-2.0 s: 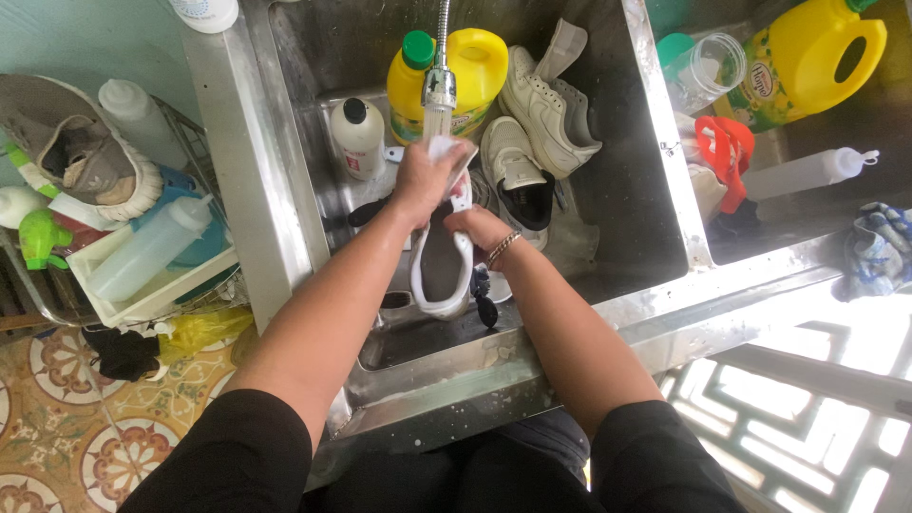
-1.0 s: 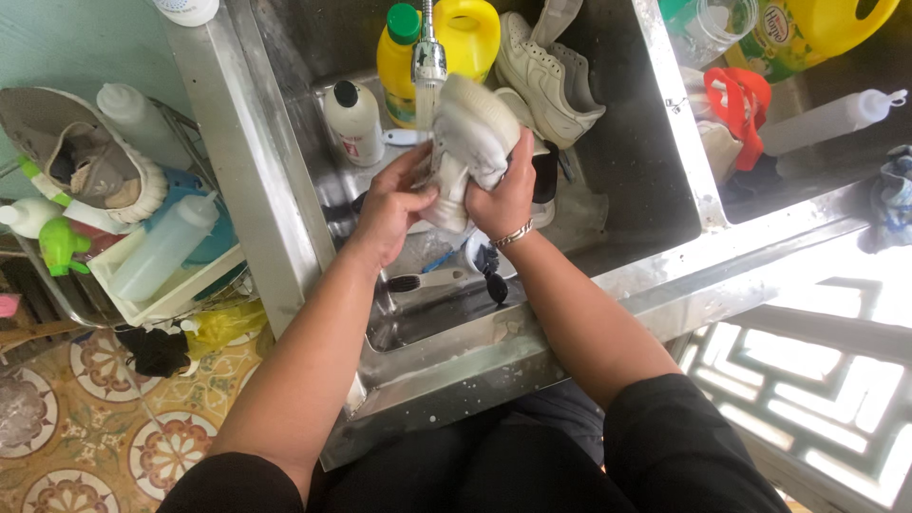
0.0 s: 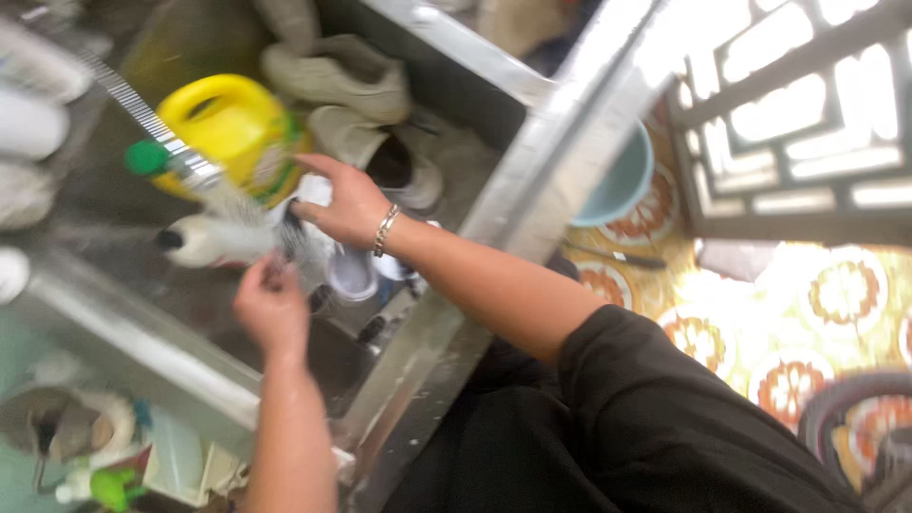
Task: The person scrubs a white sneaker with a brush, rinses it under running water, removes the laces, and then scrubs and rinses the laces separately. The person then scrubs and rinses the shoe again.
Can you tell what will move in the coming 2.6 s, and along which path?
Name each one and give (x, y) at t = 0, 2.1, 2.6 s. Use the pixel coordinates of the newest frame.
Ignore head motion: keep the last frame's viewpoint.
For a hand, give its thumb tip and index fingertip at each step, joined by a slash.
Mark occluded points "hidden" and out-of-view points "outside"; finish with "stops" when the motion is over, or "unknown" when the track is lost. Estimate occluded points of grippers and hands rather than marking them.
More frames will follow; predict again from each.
white sneaker with grey lining: (333, 242) hidden (477, 420)
black spray gun with hose: (637, 261) (600, 301) (628, 323)
right hand: (298, 209)/(297, 157) (610, 296)/(600, 300) (626, 325)/(614, 329)

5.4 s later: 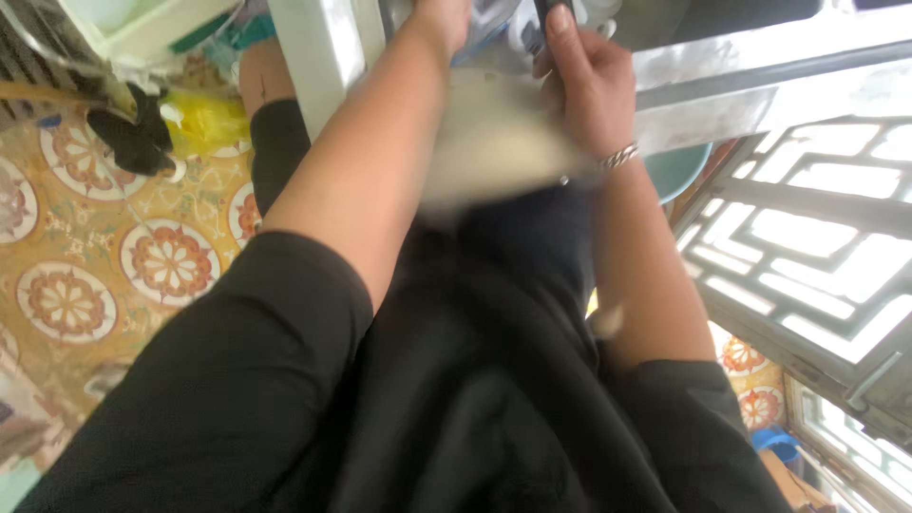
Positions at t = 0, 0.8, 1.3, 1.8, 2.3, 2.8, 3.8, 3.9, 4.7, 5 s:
white sneaker with grey lining: (489, 20) outside (496, 34) (496, 34) (496, 34) (496, 34) outside outside outside (504, 8)
black spray gun with hose: (549, 26) (596, 35) (613, 43) (603, 54) (603, 52) (620, 50) (604, 80) (606, 78) (597, 83) (604, 92)
right hand: (559, 35)/(544, 89) (572, 108)/(579, 94) (639, 37)/(588, 79) (630, 24)/(583, 70) (620, 20)/(582, 65) (650, 28)/(599, 57) (623, 92)/(604, 129) (622, 95)/(602, 133) (614, 95)/(592, 135) (621, 92)/(603, 134)

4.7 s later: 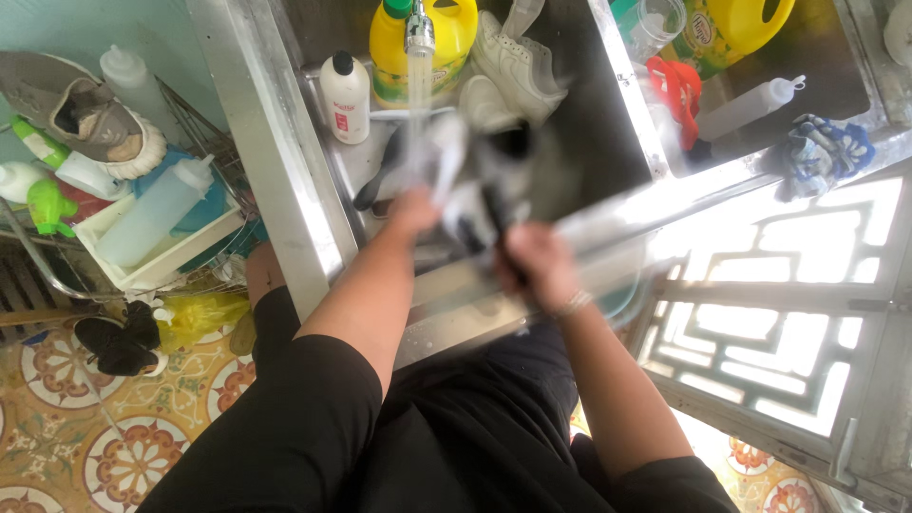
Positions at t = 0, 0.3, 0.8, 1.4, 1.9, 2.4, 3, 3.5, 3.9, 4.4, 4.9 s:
white sneaker with grey lining: (432, 160) (436, 165) (432, 171) (433, 170) (435, 173) (432, 168) (440, 170) (406, 157) (408, 152) (409, 157) (412, 158)
black spray gun with hose: (502, 225) (509, 230) (511, 229) (501, 230) (495, 228) (515, 222) (508, 224) (503, 226) (517, 225) (528, 226) (529, 229)
left hand: (443, 199)/(434, 189) (443, 176)/(436, 165) (423, 181)/(425, 183) (417, 177)/(427, 185) (408, 179)/(425, 192) (400, 187)/(421, 186) (410, 165)/(419, 171) (397, 167)/(382, 170) (385, 161)/(399, 163) stops
right hand: (514, 233)/(509, 260) (520, 230)/(517, 258) (522, 230)/(517, 260) (513, 233)/(510, 263) (504, 230)/(503, 262) (526, 225)/(511, 258) (515, 227)/(507, 257) (513, 223)/(505, 256) (532, 216)/(510, 240) (548, 219)/(519, 242) (550, 217)/(517, 241)

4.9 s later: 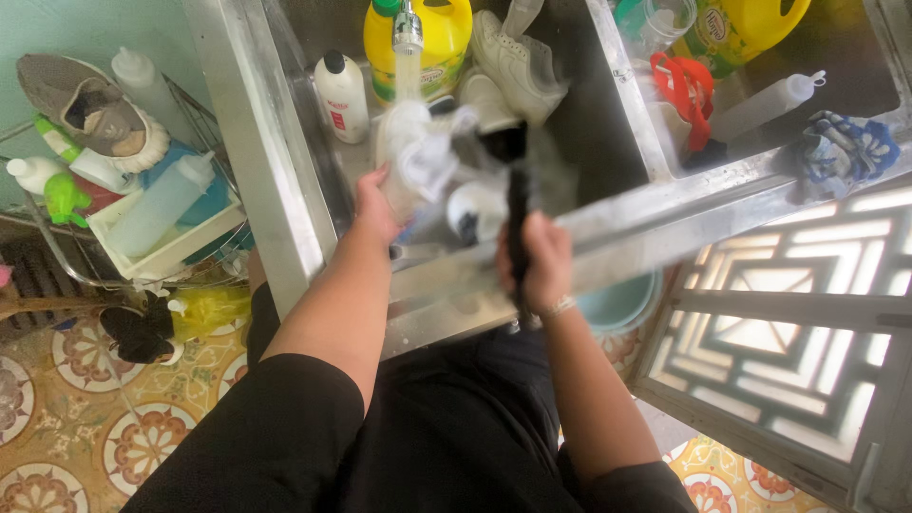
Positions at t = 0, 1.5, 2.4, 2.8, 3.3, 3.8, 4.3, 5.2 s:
white sneaker with grey lining: (416, 157) (414, 170) (425, 171) (423, 171) (426, 178) (423, 184) (415, 181) (403, 207)
black spray gun with hose: (517, 228) (522, 218) (517, 211) stops
left hand: (385, 163)/(405, 162) (355, 183)/(366, 204) (416, 190)/(418, 183) (427, 193)/(431, 182) (424, 196)/(424, 188) (419, 200)/(417, 193) (413, 202)/(409, 196) (403, 192)/(377, 176)
right hand: (536, 217)/(507, 240) (528, 216)/(510, 230) (524, 219)/(506, 237) (522, 216)/(505, 232) (522, 219)/(506, 226) stops

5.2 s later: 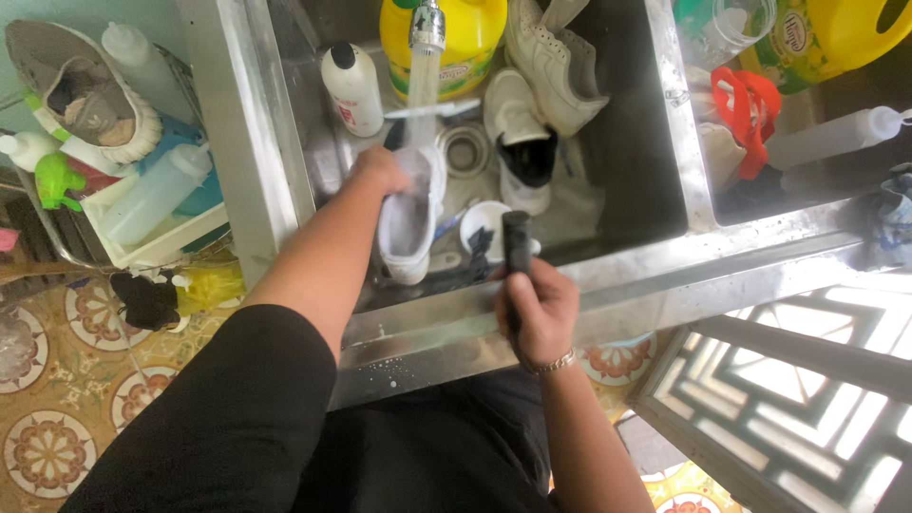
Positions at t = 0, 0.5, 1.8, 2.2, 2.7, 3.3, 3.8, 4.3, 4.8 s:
white sneaker with grey lining: (410, 207) (423, 195) (366, 182) (396, 198) (399, 195) (404, 198) (404, 198) (401, 196) (395, 191)
black spray gun with hose: (517, 261) (506, 254) (482, 297) (501, 305) (527, 312) (535, 305) (545, 300) stops
left hand: (412, 192)/(386, 170) (416, 189)/(413, 180) (376, 189)/(320, 159) (389, 193)/(354, 177) (370, 171)/(389, 179) (379, 175)/(360, 185) (380, 175)/(361, 182) (381, 176)/(358, 181) (381, 179)/(352, 177)
right hand: (516, 275)/(502, 279) (505, 270)/(491, 278) (489, 293)/(466, 294) (513, 297)/(490, 308) (556, 311)/(511, 302) (565, 299)/(517, 295) (582, 301)/(528, 300) stops

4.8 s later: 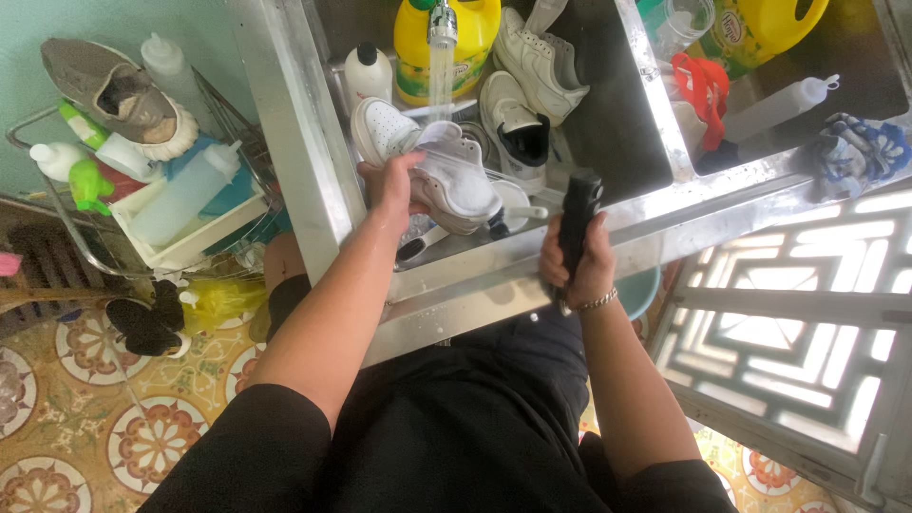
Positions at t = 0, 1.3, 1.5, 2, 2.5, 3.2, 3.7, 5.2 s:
white sneaker with grey lining: (426, 165) (423, 162) (423, 161) (423, 159) (424, 155) (425, 157) (424, 151) (429, 141)
black spray gun with hose: (576, 228) (569, 228) (568, 229) (572, 225) (564, 227) (575, 227) (568, 228) (557, 228)
left hand: (419, 151)/(384, 159) (417, 153)/(380, 159) (416, 151)/(378, 157) (417, 150)/(375, 153) (418, 151)/(375, 148) (418, 145)/(381, 152) (418, 146)/(380, 146) (410, 125)/(389, 132)
right hand: (608, 216)/(557, 231) (601, 210)/(550, 231) (599, 209)/(550, 228) (600, 207)/(551, 225) (592, 205)/(545, 227) (612, 207)/(556, 228) (602, 205)/(551, 229) (582, 204)/(542, 226)

